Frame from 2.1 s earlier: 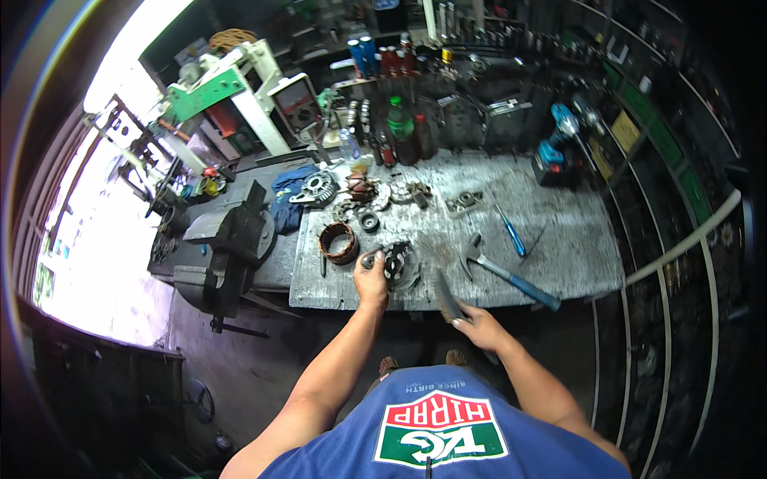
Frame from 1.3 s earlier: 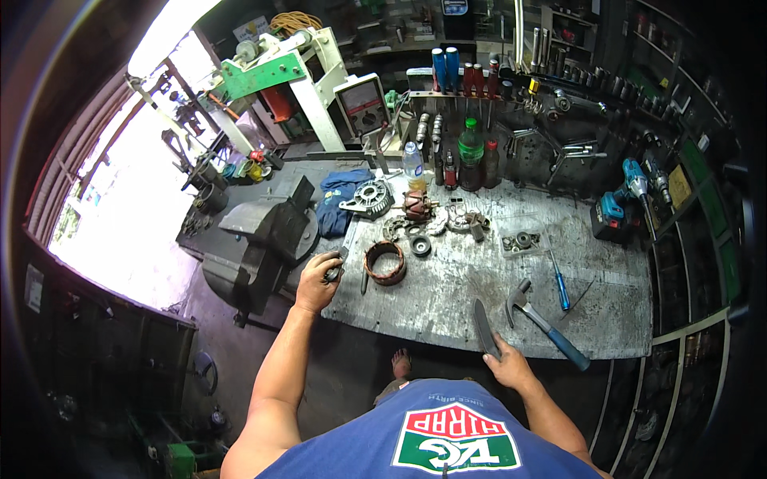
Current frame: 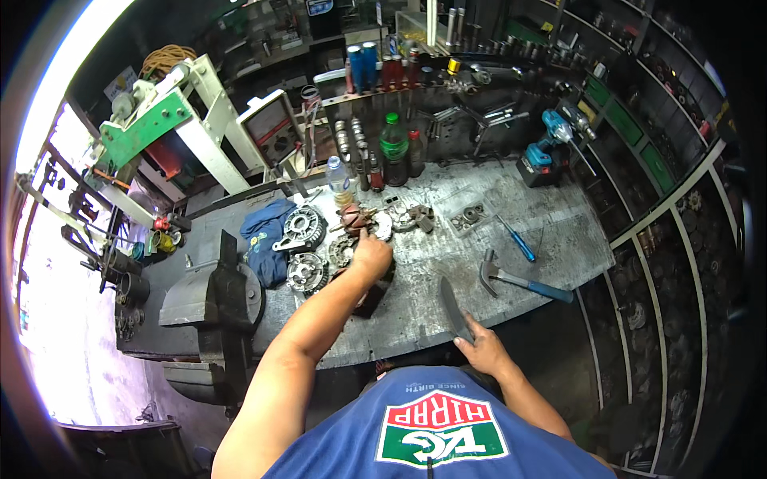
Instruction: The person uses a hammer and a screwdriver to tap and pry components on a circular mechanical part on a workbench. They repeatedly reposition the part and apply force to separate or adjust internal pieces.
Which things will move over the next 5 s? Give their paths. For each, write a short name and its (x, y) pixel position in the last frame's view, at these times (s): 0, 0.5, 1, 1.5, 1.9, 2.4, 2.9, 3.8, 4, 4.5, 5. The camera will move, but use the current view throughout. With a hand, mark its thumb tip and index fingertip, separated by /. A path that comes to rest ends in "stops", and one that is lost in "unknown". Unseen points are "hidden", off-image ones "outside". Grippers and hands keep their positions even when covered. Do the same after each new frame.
black-handled wire brush: (455, 315) (484, 304) (456, 318) (463, 318) (494, 328) (478, 314) (461, 317) (439, 295) (473, 330) stops
dark round metal pulley: hidden (435, 290) (428, 300) (432, 302) (428, 302) (437, 302) (435, 301) (431, 308) (436, 299) stops
left hand: (385, 257)/(385, 248) (443, 302)/(429, 278) (430, 315)/(421, 288) (435, 318)/(423, 292) (431, 317)/(415, 290) (438, 316)/(424, 289) stops
right hand: (453, 341)/(460, 309) (489, 329)/(491, 297) (468, 334)/(463, 308) (471, 342)/(469, 315) (500, 350)/(499, 324) (485, 340)/(483, 314) (476, 343)/(473, 317) (449, 319)/(447, 293) (485, 358)/(481, 332) stops

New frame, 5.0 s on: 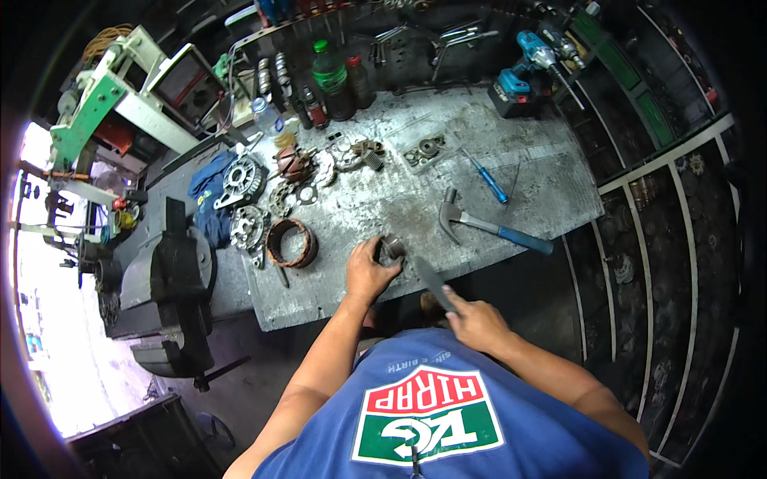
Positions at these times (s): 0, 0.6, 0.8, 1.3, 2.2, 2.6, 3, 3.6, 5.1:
black-handled wire brush: (434, 285) (432, 260) (422, 266) (431, 289) (392, 251) (449, 279) (434, 272) (397, 251) (437, 260)
dark round metal pulley: (391, 249) (385, 250) (388, 248) (391, 248) (382, 254) (384, 250) (380, 244) (380, 244) (376, 239)
left hand: (397, 264)/(378, 237) (393, 260)/(375, 233) (396, 260)/(379, 235) (398, 258)/(384, 237) (393, 256)/(378, 235) (392, 256)/(379, 235) (389, 251)/(370, 228) (390, 253)/(371, 227) (389, 249)/(369, 221)
right hand: (449, 318)/(446, 288) (438, 290)/(437, 255) (437, 302)/(434, 268) (448, 321)/(445, 290) (411, 285)/(403, 254) (454, 310)/(455, 277) (444, 304)/(443, 269) (415, 282)/(409, 251) (444, 292)/(443, 258)

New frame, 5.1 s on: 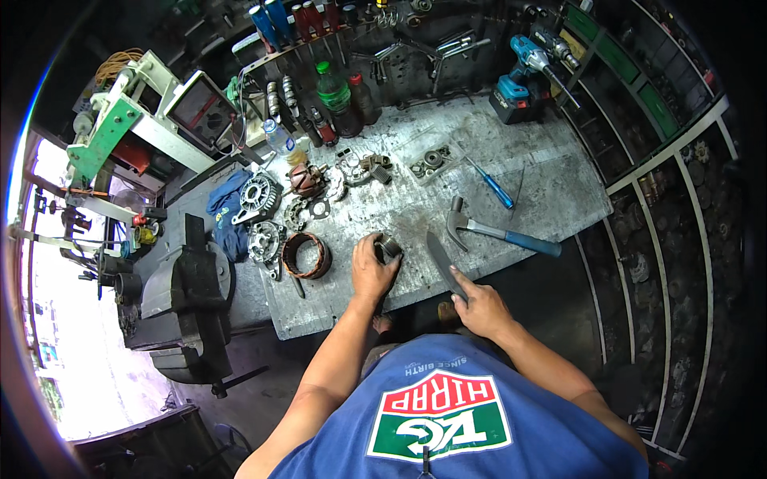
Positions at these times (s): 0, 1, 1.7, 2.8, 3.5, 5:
black-handled wire brush: (446, 267) (383, 232) (476, 252) (314, 256) (317, 290) (262, 321)
dark round metal pulley: (387, 249) (386, 252) (372, 267) stops
blue-handled screwdriver: (495, 187) (495, 187) (495, 187) (489, 183) (268, 29) (271, 26)
left hand: (400, 259)/(380, 232) (399, 261)/(379, 237) (376, 284)/(364, 252) (331, 264)/(312, 252) (339, 292)/(314, 295) (273, 322)/(255, 318)
right hand: (454, 298)/(452, 265) (397, 261)/(390, 229) (479, 278)/(475, 287) (497, 205)/(509, 191) (257, 16)/outside (250, 39)/(239, 23)

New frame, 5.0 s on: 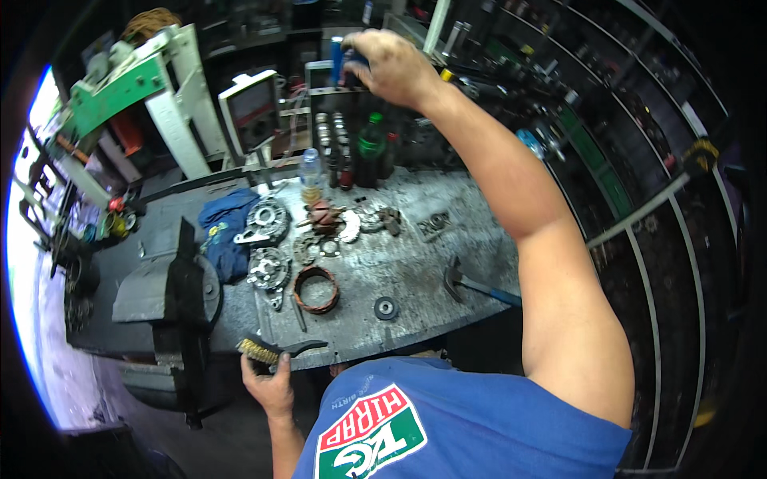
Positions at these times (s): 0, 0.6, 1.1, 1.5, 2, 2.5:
black-handled wire brush: (268, 350) (357, 294) (385, 317) (365, 351) (350, 359) (328, 381)
left hand: (283, 351)/(258, 345) (373, 304)/(354, 289) (401, 321)/(378, 316) (385, 346)/(361, 353) (371, 352)/(344, 355) (350, 374)/(325, 376)
right hand: (347, 67)/(345, 46) (482, 261)/(485, 260) (478, 76)/(472, 79) (462, 65)/(457, 67) (465, 61)/(461, 68) (431, 159)/(436, 153)

